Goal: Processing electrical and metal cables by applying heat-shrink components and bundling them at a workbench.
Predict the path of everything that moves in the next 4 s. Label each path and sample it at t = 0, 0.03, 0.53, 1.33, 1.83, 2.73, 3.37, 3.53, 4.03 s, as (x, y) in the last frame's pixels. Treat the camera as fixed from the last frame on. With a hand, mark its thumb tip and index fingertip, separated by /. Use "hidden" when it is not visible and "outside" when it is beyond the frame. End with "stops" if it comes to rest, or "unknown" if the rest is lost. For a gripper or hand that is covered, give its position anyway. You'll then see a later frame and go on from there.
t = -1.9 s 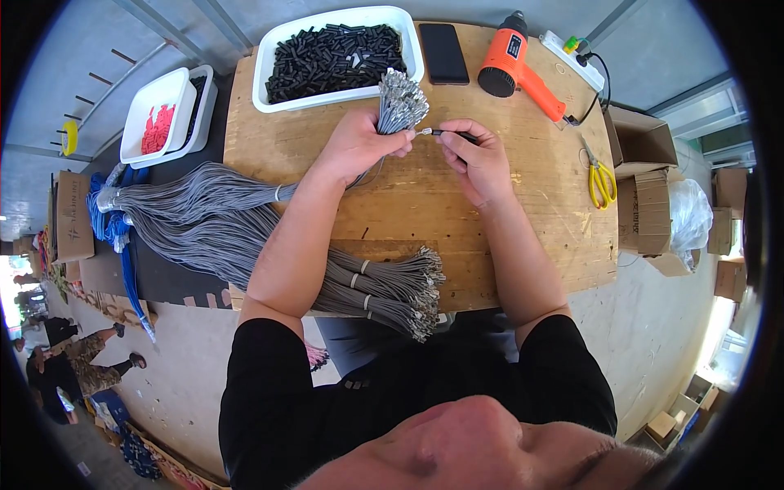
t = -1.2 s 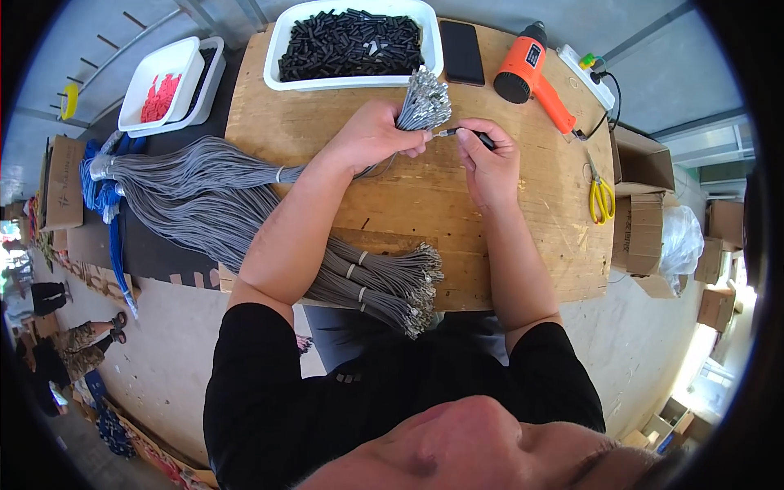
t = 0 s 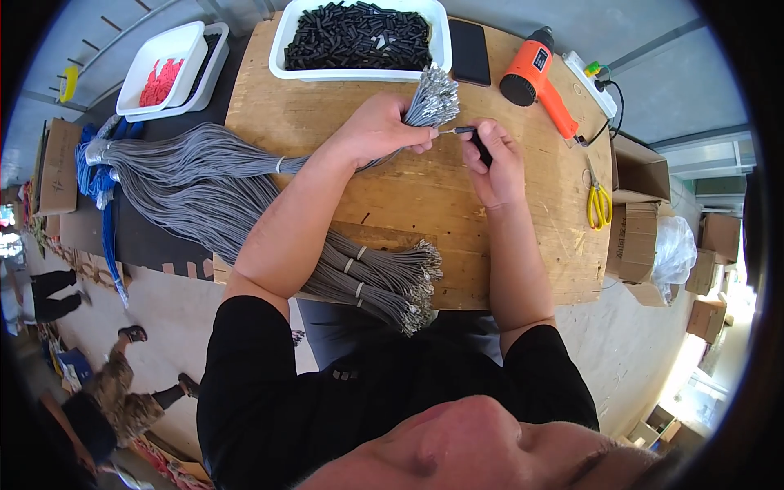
grey cable bundle with metal terminals: (281, 165) (282, 166) (275, 168) (299, 157) (273, 169) (283, 165) stops
handful of black heat-shrink sleeves: (481, 148) (483, 149) (470, 148) (500, 141) (478, 147) (484, 143) (481, 146) (479, 148) (496, 145)
right hand: (476, 128)/(471, 124) (479, 126)/(471, 124) (471, 129)/(459, 135) (495, 120)/(485, 119) (471, 125)/(463, 121) (456, 142)/(456, 134) (481, 123)/(465, 120) (477, 126)/(463, 120) (500, 119)/(485, 114)

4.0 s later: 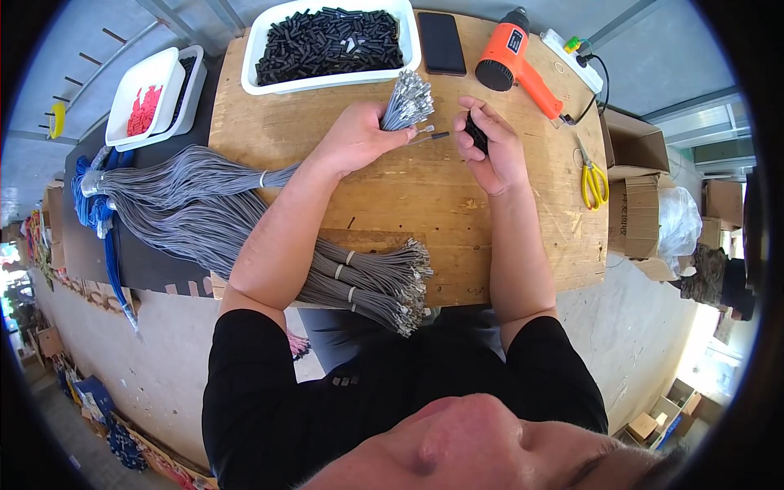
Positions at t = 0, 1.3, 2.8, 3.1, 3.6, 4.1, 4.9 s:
handful of black heat-shrink sleeves: (477, 135) (458, 146) (463, 143) (455, 146) (458, 146) (457, 147) (461, 138)
right hand: (478, 108)/(462, 105) (447, 126)/(444, 118) (460, 115)/(451, 122) (454, 118)/(445, 129) (451, 120)/(442, 125) (443, 123)/(438, 119) (431, 134)/(432, 129)

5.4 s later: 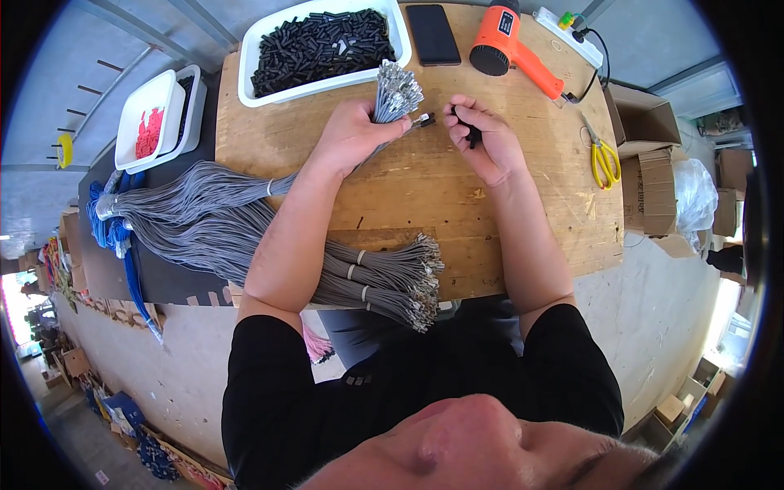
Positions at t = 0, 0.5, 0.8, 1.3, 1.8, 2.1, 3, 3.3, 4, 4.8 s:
handful of black heat-shrink sleeves: (472, 134) (469, 137) (463, 133) (464, 126) (467, 124) (473, 120) (469, 123) (462, 134) (463, 133) (456, 127)
right hand: (462, 105)/(454, 98) (458, 109)/(451, 101) (453, 106)/(445, 103) (441, 120)/(435, 110) (442, 120)/(435, 109) (443, 119)/(437, 108) (445, 113)/(439, 110) (454, 107)/(441, 113) (456, 104)/(442, 113) (441, 125)/(440, 117)

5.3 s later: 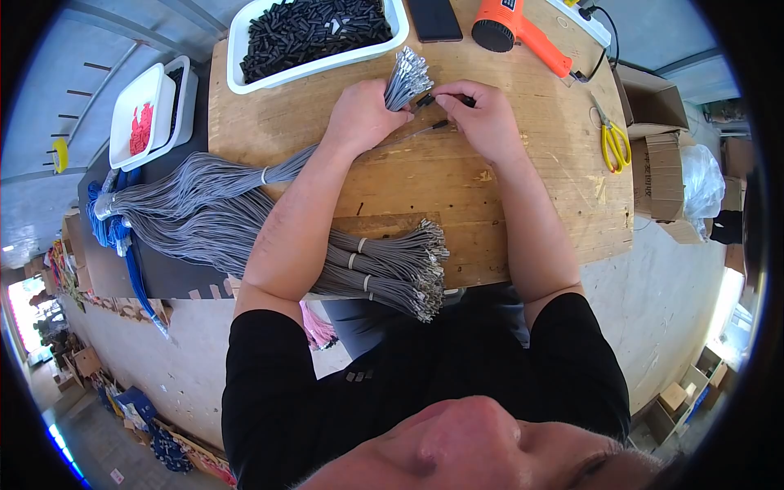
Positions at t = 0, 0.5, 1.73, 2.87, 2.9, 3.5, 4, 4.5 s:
handful of black heat-shrink sleeves: (467, 102) (466, 106) (464, 115) (459, 119) (459, 119) (498, 90) (457, 124) (465, 101)
left hand: (408, 115)/(398, 108) (408, 115)/(403, 107) (415, 121)/(406, 115) (416, 122)/(407, 113) (416, 123)/(407, 113) (419, 127)/(412, 115) (414, 114)/(416, 109) (408, 112)/(404, 109)
right hand: (441, 99)/(436, 94) (437, 102)/(432, 97) (433, 112)/(433, 89) (428, 118)/(430, 95) (428, 117)/(429, 95) (466, 80)/(468, 77) (436, 98)/(428, 93) (437, 98)/(430, 92)

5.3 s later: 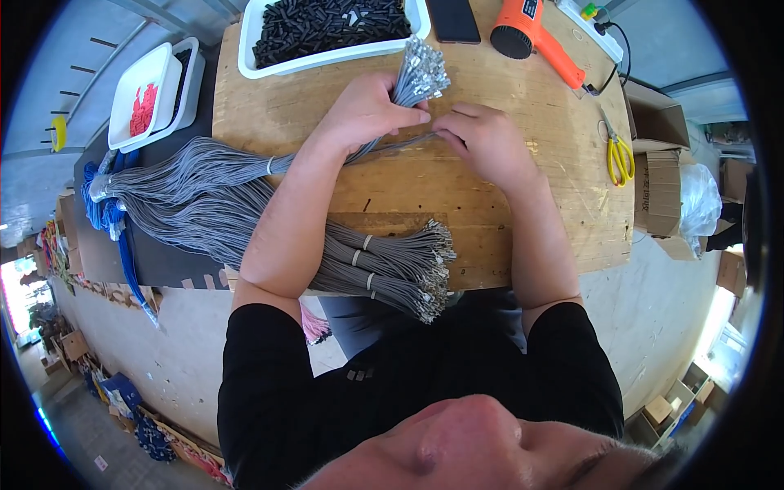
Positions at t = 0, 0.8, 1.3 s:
right hand: (445, 134)/(442, 129) (448, 108)/(450, 103) (444, 104)/(444, 101)

